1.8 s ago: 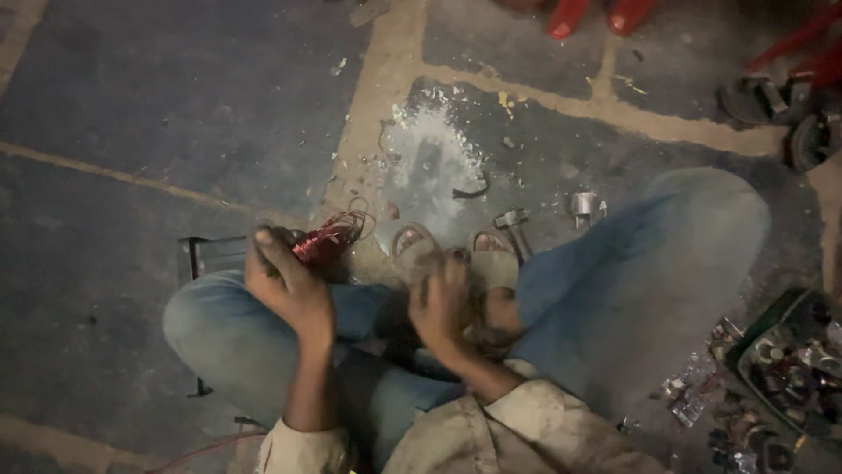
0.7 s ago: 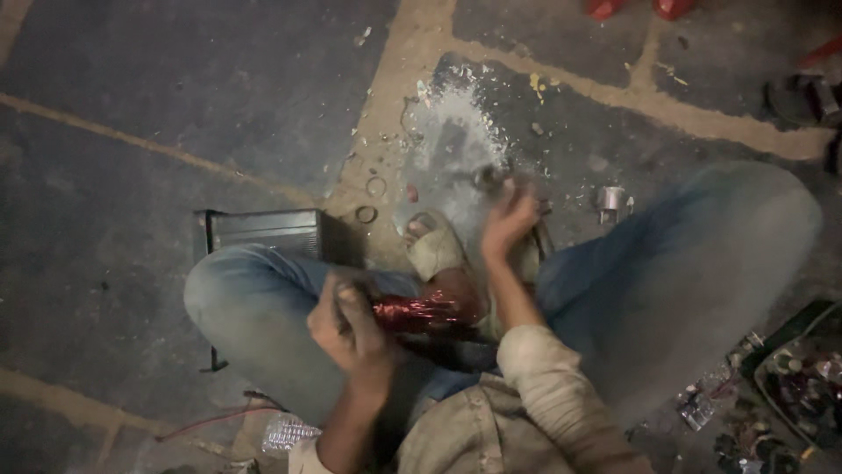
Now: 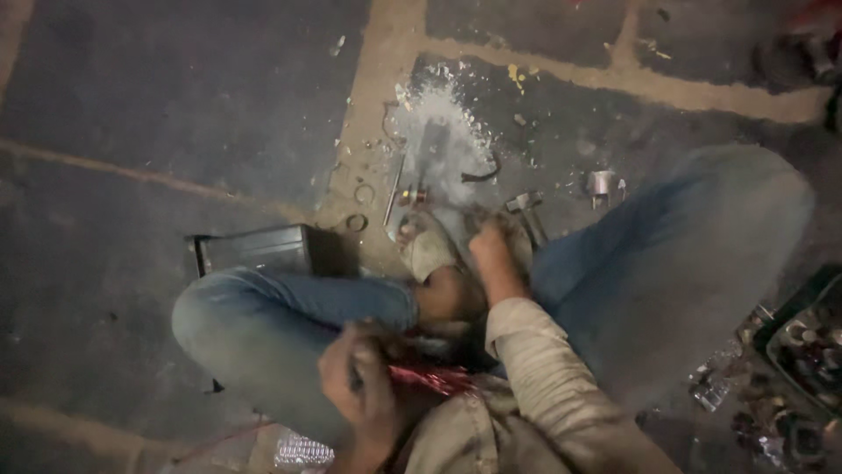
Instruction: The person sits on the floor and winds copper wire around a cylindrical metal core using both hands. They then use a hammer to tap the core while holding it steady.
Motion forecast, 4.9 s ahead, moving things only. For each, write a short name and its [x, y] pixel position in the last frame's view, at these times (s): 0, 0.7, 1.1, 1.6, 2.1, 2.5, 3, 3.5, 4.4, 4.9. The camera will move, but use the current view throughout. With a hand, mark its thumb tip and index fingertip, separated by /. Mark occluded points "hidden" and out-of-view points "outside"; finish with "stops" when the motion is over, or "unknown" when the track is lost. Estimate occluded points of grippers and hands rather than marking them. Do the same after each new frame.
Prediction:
copper wire bundle: [432, 379] [474, 396] [493, 401] [661, 384] [551, 334] [393, 200] [387, 199] [389, 223] [393, 268] [273, 204]
T-handle socket wrench: [434, 201] [432, 224] [434, 214] [450, 218] stops
small flanged metal spool: [414, 196] [417, 223] [417, 210] [439, 220] [452, 220] stops
left hand: [364, 346]/[375, 334] [425, 349]/[433, 350] [445, 360]/[437, 353] [650, 344]/[632, 334] [517, 290]/[512, 291] [345, 185]/[357, 196] [348, 180]/[350, 187] [402, 256]/[394, 251] [359, 246]/[358, 246] [194, 207]/[235, 217]
right hand: [488, 210]/[495, 220] [463, 217]/[469, 225] [461, 210]/[467, 217] [462, 211]/[467, 216] [445, 233]/[449, 226] [403, 270]/[403, 259] [414, 311]/[416, 311] [435, 274]/[446, 276] [396, 323]/[433, 337] [385, 284]/[396, 302]

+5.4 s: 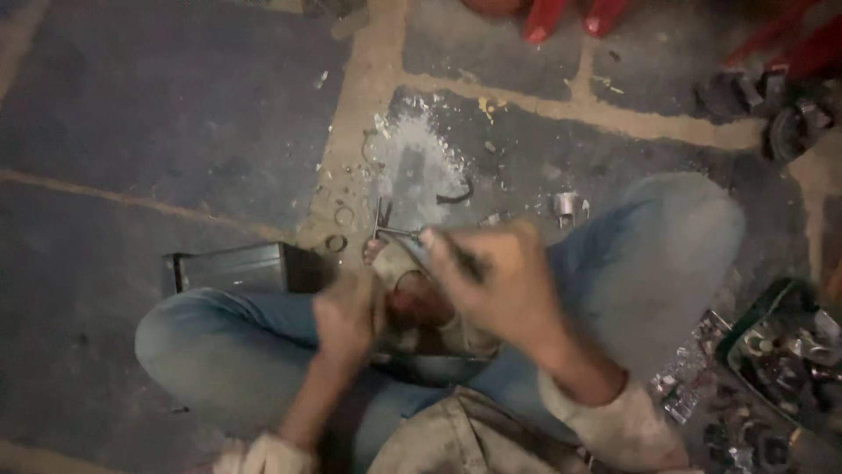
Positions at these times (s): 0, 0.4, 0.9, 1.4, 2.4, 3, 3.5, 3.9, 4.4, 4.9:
copper wire bundle: [401, 304] [280, 300] [198, 214] [401, 443] [406, 396] [417, 336] [250, 243] [250, 241] [250, 238] [441, 370]
left hand: [373, 295]/[369, 283] [248, 286]/[221, 281] [139, 216]/[153, 223] [361, 412]/[358, 392] [361, 372]/[354, 370] [389, 317]/[385, 318] [185, 250]/[223, 254] [379, 317]/[374, 317] [188, 247]/[226, 253] [414, 344]/[407, 341]
right hand: [428, 256]/[444, 270] [358, 307]/[370, 320] [355, 400]/[372, 413] [426, 193]/[435, 221] [407, 220]/[419, 240] [404, 274]/[418, 286] [381, 310]/[394, 331] [430, 274]/[440, 277] [388, 338]/[402, 351] [446, 241]/[466, 256]

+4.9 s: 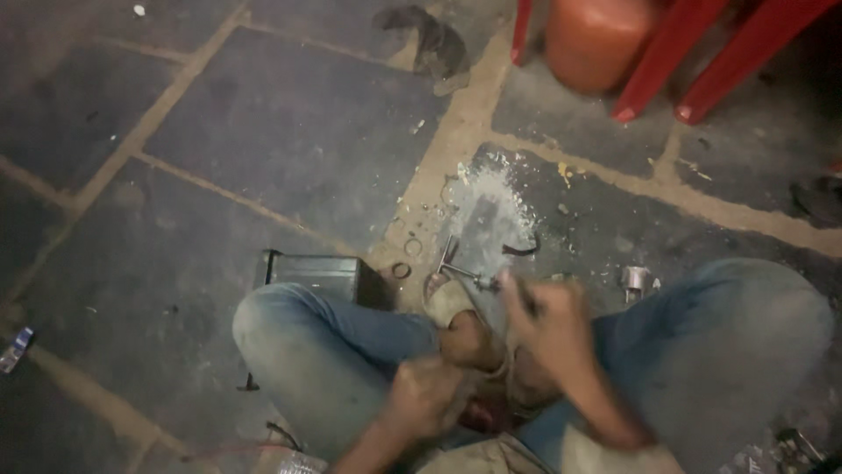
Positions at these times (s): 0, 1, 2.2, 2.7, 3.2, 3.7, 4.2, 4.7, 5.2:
copper wire bundle: [479, 417] [481, 432] [373, 281] [396, 356] [482, 394] [428, 379] [446, 362] [427, 341] [425, 340]
left hand: [456, 384]/[450, 380] [461, 391]/[456, 390] [342, 282]/[344, 287] [347, 328]/[373, 347] [441, 352]/[434, 362] [394, 356]/[389, 358] [423, 341]/[419, 342] [398, 323]/[399, 326] [386, 317]/[390, 336]
right hand: [509, 290]/[525, 309] [497, 278]/[513, 296] [397, 399]/[419, 422] [422, 344]/[441, 355] [467, 276]/[479, 288] [464, 317]/[476, 320] [470, 358]/[483, 364] [445, 377]/[456, 375] [446, 368]/[453, 375]

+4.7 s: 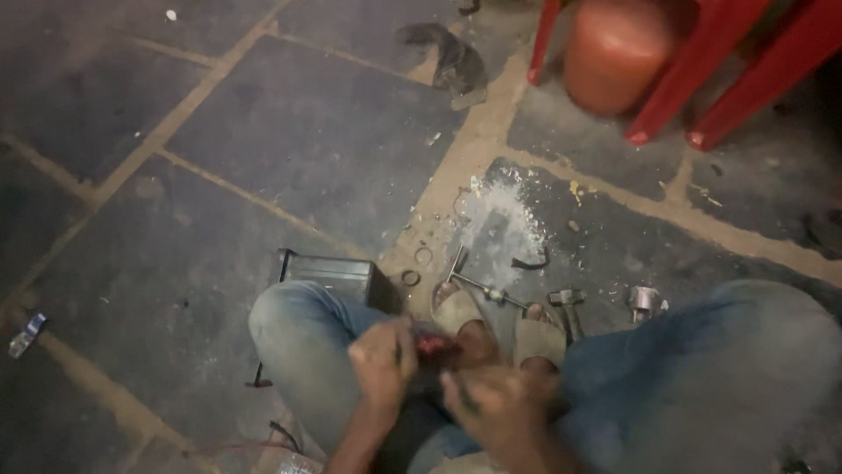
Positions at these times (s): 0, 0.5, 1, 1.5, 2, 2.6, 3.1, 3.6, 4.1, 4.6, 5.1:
copper wire bundle: [435, 348] [434, 346] [446, 369] [476, 423] [469, 371] [466, 361] [530, 350] [462, 381] [556, 472] outside outside
small flanged metal spool: [495, 295] [495, 295] [495, 295] [495, 295] [495, 295] [495, 295] [495, 295] [496, 305] [493, 285] [544, 289] outside
left hand: [408, 328]/[409, 331] [396, 322]/[399, 340] [426, 344]/[420, 352] [463, 395]/[457, 395] [446, 339]/[461, 372] [431, 339]/[458, 356] [493, 288]/[494, 300] [488, 307]/[496, 296] [492, 301]/[496, 281] [550, 307]/[552, 284] outside/[695, 434]
right hand: [452, 384]/[463, 383] [452, 376]/[459, 384] [452, 403]/[463, 397] [489, 382]/[493, 365] [485, 384]/[485, 372] [473, 384]/[477, 371] [523, 365]/[521, 355] [480, 384]/[472, 379] outside/[538, 452] outside outside

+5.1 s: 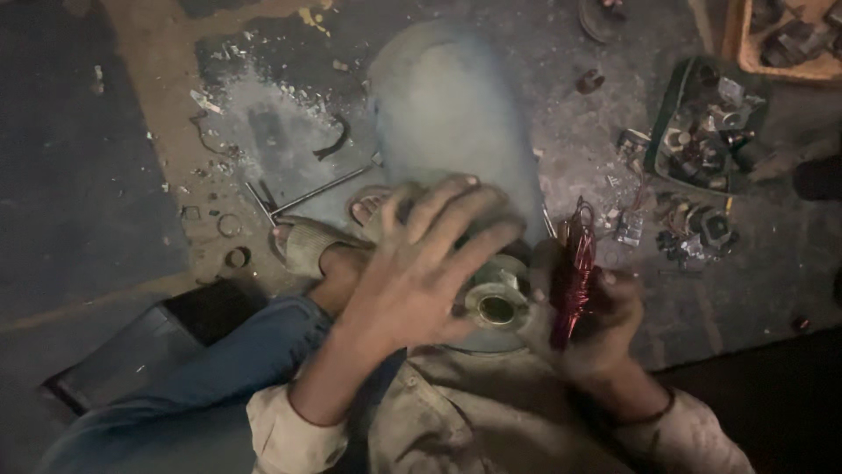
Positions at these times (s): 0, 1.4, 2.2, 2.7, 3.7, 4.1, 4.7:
copper wire bundle: [574, 279] [706, 159] stops
T-handle socket wrench: [321, 190] [303, 203] [289, 196] [326, 185] [405, 116] stops
dark cylindrical metal core: [713, 228] [709, 232] [708, 235] [709, 236] [702, 104] outside [335, 194]
left hand: [489, 313]/[512, 220] [292, 211]/[267, 202] [279, 216]/[255, 190] [278, 212]/[263, 216] [391, 129]/[384, 126] [328, 165]/[325, 161] [334, 184]/[320, 166]
right hand: [619, 274]/[555, 269] [714, 216]/[693, 213] [687, 220]/[709, 216] [668, 231]/[723, 213] unknown

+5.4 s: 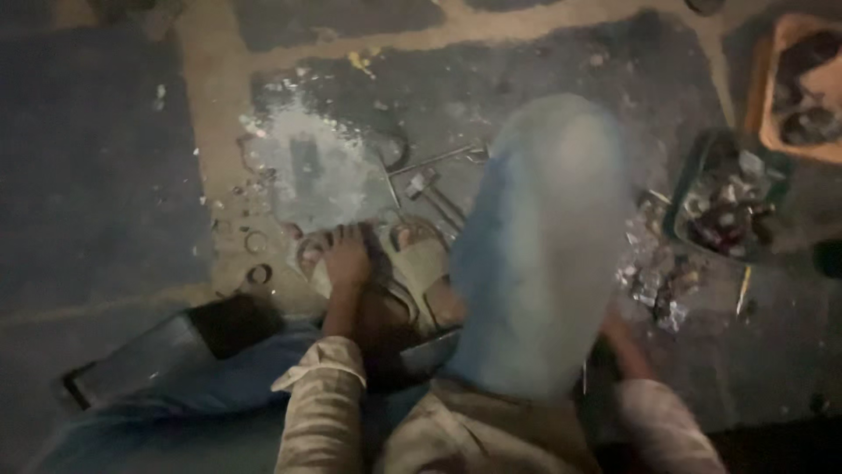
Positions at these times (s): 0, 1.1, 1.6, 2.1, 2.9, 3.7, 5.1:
hammer: [432, 195] [432, 195] [432, 195] [431, 194] [431, 192] [426, 176] [388, 170]
dark cylindrical metal core: [360, 240] [356, 237] [349, 221] [344, 220] [337, 218] [350, 220] [354, 207]
steel punch: hidden hidden hidden [402, 221] [335, 222] [351, 226] [357, 211]
left hand: [362, 240]/[355, 218] [366, 229]/[356, 208] [359, 210]/[352, 194] [395, 222]/[350, 173] [358, 205]/[352, 221] [375, 214]/[361, 218] [381, 202]/[365, 196]
right hand: [571, 280]/[581, 273] [574, 271]/[587, 262] [636, 221]/[662, 212] [442, 235]/[418, 190] [413, 161]/[428, 155] [412, 184]/[433, 173] [407, 195]/[412, 209]

